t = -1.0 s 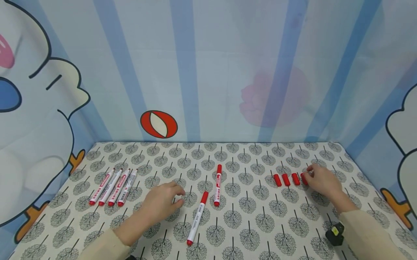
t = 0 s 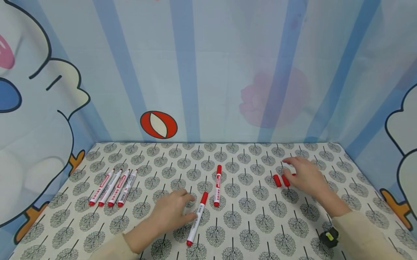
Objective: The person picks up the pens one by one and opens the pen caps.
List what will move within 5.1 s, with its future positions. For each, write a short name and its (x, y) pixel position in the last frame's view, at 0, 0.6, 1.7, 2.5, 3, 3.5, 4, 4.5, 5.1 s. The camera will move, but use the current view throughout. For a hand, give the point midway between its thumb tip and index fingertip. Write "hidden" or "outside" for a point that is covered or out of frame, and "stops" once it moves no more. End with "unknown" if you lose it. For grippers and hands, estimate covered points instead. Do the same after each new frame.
white marker with black print: (196, 223) (196, 223) (193, 211) (183, 195) (185, 188) (198, 187) (211, 189) (217, 191) (218, 191)
red marker cap: (205, 197) (205, 197) (205, 197) (198, 186) (203, 182) (217, 184) (230, 187) (237, 190) (239, 188)
left hand: (196, 201) (200, 210) (194, 208) (183, 192) (186, 184) (198, 183) (210, 185) (215, 187) (215, 187)
right hand: (277, 163) (263, 167) (252, 173) (250, 176) (246, 174) (239, 177) (234, 180) (231, 185) (231, 186)

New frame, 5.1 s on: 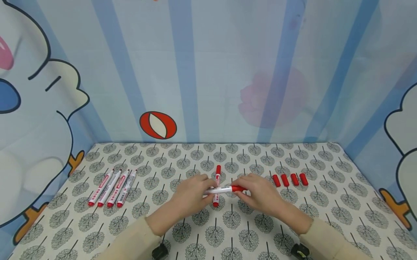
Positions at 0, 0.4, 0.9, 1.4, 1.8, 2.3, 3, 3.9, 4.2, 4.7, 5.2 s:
white marker with black print: (217, 191) (215, 191) (215, 190) (201, 183) (195, 183) (185, 182) (167, 181) (144, 182) (142, 183) stops
red marker cap: (238, 188) (238, 189) (239, 190) (255, 180) (255, 180) (256, 180) (257, 181) (255, 182) stops
left hand: (215, 187) (212, 187) (212, 187) (197, 181) (192, 181) (181, 181) (166, 181) (146, 187) (144, 190) (142, 188) (142, 186)
right hand: (230, 186) (230, 186) (231, 186) (246, 178) (246, 178) (248, 177) (248, 178) stops

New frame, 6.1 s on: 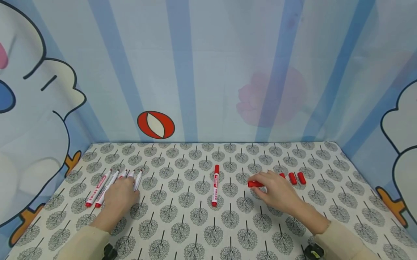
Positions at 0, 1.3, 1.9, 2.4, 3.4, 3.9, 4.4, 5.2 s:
red marker cap: (254, 183) (273, 175) (294, 171) (308, 169) (311, 174) (311, 175) (311, 178) hidden
left hand: (140, 184) (169, 177) (187, 180) (195, 179) (204, 178) (206, 179) (207, 179) (212, 180)
right hand: (246, 181) (264, 172) (283, 168) (297, 166) (302, 172) (302, 172) (302, 166) (288, 161)

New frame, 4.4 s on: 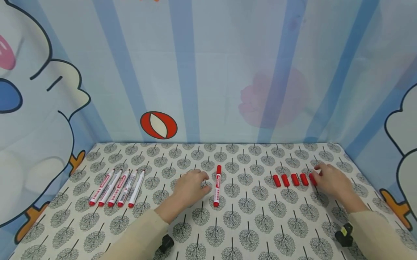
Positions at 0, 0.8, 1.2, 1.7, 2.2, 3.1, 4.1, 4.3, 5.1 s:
white marker with red label: (218, 189) (218, 189) (218, 189) (216, 185) (214, 184) (210, 182) (214, 185) (215, 186) (221, 188)
red marker cap: (219, 169) (219, 169) (219, 169) (220, 170) (222, 171) (225, 174) (232, 181) (234, 184) (239, 188)
left hand: (209, 179) (214, 180) (216, 186) (214, 187) (209, 187) (205, 181) (207, 182) (208, 183) (213, 184)
right hand: (304, 167) (291, 162) (280, 161) (266, 163) (260, 166) (257, 168) (242, 175) (238, 177) (232, 184)

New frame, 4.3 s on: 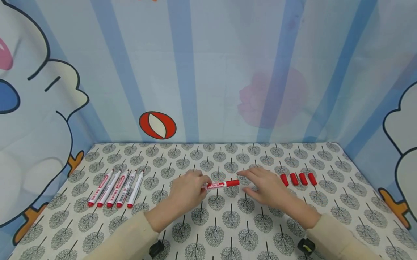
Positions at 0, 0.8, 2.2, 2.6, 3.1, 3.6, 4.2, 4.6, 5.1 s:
white marker with red label: (214, 186) (220, 188) (217, 189) (217, 188) (218, 188) (208, 183) (180, 180) (166, 175) (153, 174)
red marker cap: (233, 183) (238, 188) (238, 187) (239, 187) (238, 186) (250, 180) (267, 180) stops
left hand: (207, 183) (212, 184) (210, 186) (210, 186) (210, 185) (198, 179) (176, 180) (164, 176) (154, 177)
right hand: (237, 177) (231, 183) (230, 185) (231, 184) (231, 183) (247, 178) (258, 177) stops

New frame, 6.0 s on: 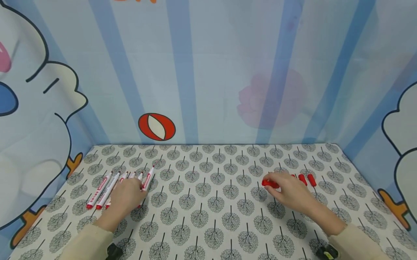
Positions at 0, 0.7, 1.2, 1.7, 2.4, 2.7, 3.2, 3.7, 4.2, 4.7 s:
red marker cap: (268, 183) (268, 183) (269, 184) (268, 184) (279, 179) (290, 176) (306, 168) (320, 168) (323, 172) (321, 174)
left hand: (148, 191) (148, 191) (146, 190) (146, 190) (148, 184) (151, 182) (154, 181) (157, 180) (162, 180) (165, 181)
right hand: (259, 180) (259, 181) (259, 181) (259, 181) (269, 176) (279, 173) (295, 166) (307, 165) (312, 171) (311, 174)

